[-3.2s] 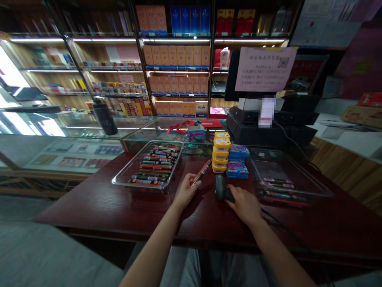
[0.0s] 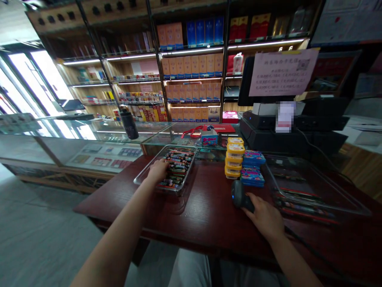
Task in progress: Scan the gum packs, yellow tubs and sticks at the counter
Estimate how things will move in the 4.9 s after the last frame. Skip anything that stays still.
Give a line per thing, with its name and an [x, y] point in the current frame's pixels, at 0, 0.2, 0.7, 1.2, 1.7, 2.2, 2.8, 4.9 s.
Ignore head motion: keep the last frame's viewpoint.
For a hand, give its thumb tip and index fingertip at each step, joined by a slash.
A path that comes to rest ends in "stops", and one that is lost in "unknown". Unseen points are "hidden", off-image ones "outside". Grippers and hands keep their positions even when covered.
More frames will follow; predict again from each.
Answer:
black handheld barcode scanner: [241, 196] [240, 195] [240, 195] [243, 197] [239, 196] [240, 195] [232, 190] [230, 184]
red and dark wrapped stick: hidden [170, 162] [218, 173] [215, 179] [214, 180] [214, 180] [211, 172] [294, 171]
right hand: [245, 205]/[247, 196] [245, 205]/[246, 195] [245, 206]/[246, 195] [243, 209]/[245, 201] [239, 208]/[241, 206] [239, 207]/[240, 203] [237, 201]/[239, 189] [238, 202]/[241, 195]

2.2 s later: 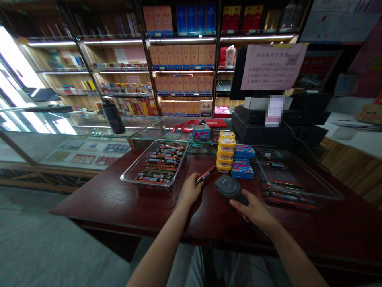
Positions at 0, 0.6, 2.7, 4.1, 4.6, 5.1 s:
black handheld barcode scanner: [230, 189] [223, 184] [221, 178] [224, 186] [232, 189] [232, 195]
red and dark wrapped stick: [205, 175] [203, 167] [280, 164] [273, 164] stops
dark green wrapped stick: hidden hidden hidden [195, 144] [207, 176] [208, 177]
left hand: [202, 183]/[202, 179] [200, 177]/[200, 171] [278, 167]/[285, 163] [185, 155]/[186, 150] [203, 184]/[203, 180] [204, 186]/[204, 182]
right hand: [229, 200]/[231, 196] [228, 195]/[229, 182] [228, 195]/[231, 189] [229, 196]/[230, 185] [232, 200]/[233, 193] [229, 210]/[231, 201]

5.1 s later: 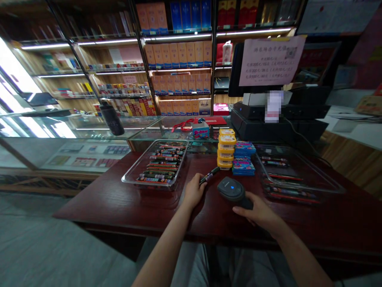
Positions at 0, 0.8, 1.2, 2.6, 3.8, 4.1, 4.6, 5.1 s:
black handheld barcode scanner: [233, 192] [233, 191] [227, 182] [227, 175] [231, 186] stops
dark green wrapped stick: [209, 175] [209, 175] [209, 170] [282, 160] [280, 171] stops
red and dark wrapped stick: hidden hidden hidden hidden hidden [165, 154] [192, 148] [210, 173]
left hand: [206, 184]/[205, 180] [205, 183]/[205, 179] [204, 180]/[205, 175] [273, 168]/[278, 167] [159, 160]/[164, 156] [160, 161]/[163, 158] [186, 156]/[188, 150] [206, 179]/[205, 177]
right hand: [232, 207]/[233, 198] [231, 204]/[234, 197] [232, 193]/[234, 183] [241, 186]/[236, 180] [235, 194]/[237, 186] stops

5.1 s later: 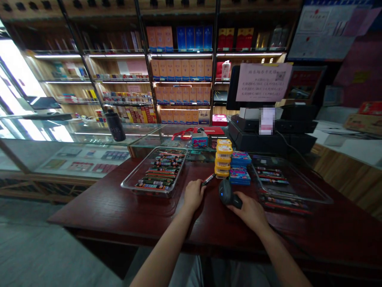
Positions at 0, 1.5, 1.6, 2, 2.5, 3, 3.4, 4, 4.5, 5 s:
black handheld barcode scanner: [228, 194] [225, 192] [226, 191] [230, 196] [225, 184] [230, 192] [234, 198] [229, 193] stops
red and dark wrapped stick: [208, 181] [206, 179] [207, 176] [249, 165] [277, 170] [273, 177] stops
red, pink and dark wrapped stick: hidden hidden hidden hidden hidden hidden hidden hidden [161, 161] [201, 161]
left hand: [204, 187]/[203, 185] [204, 185]/[204, 180] [205, 185]/[206, 178] [241, 174]/[245, 164] [275, 178]/[280, 177] [270, 172]/[277, 170] [261, 166]/[264, 166] [165, 160]/[167, 159] [161, 165]/[162, 164] [194, 170]/[194, 166]

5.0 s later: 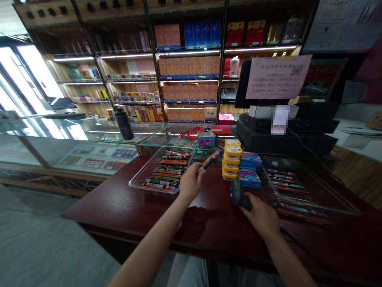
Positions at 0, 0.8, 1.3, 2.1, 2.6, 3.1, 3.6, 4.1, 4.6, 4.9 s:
black handheld barcode scanner: [238, 195] [245, 190] [233, 202] [231, 194] [232, 192] [231, 186] [232, 185] [234, 194] stops
red, pink and dark wrapped stick: [208, 161] [213, 181] [209, 179] [210, 179] [223, 168] [287, 174] [293, 180] hidden hidden hidden
left hand: [201, 171]/[201, 167] [208, 189]/[208, 183] [204, 191]/[207, 181] [205, 190]/[207, 181] [218, 180]/[220, 170] [284, 180]/[283, 179] [283, 181]/[292, 177] [226, 161]/[230, 154] unknown
right hand: [242, 204]/[244, 196] [244, 201]/[246, 200] [232, 215]/[233, 211] [239, 205]/[238, 193] [239, 203]/[239, 190] [245, 198]/[242, 187] [244, 199]/[242, 190] [241, 204]/[241, 193] stops

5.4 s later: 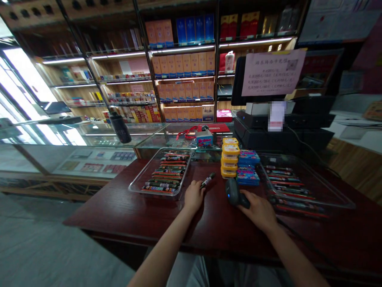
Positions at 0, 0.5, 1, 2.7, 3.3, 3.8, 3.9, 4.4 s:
black handheld barcode scanner: [235, 194] [232, 194] [234, 191] hidden hidden [229, 183] [228, 181] [232, 193]
dark wrapped stick with white label: [207, 182] [209, 182] [210, 181] [288, 172] [285, 180] hidden hidden hidden
left hand: [204, 188]/[204, 183] [205, 189]/[204, 188] [205, 190]/[204, 188] [280, 180]/[284, 180] [280, 186]/[283, 181] [286, 173]/[293, 166] [277, 173]/[286, 165] [179, 157]/[183, 152]
right hand: [239, 203]/[239, 192] [234, 203]/[238, 205] [235, 202]/[237, 202] unknown

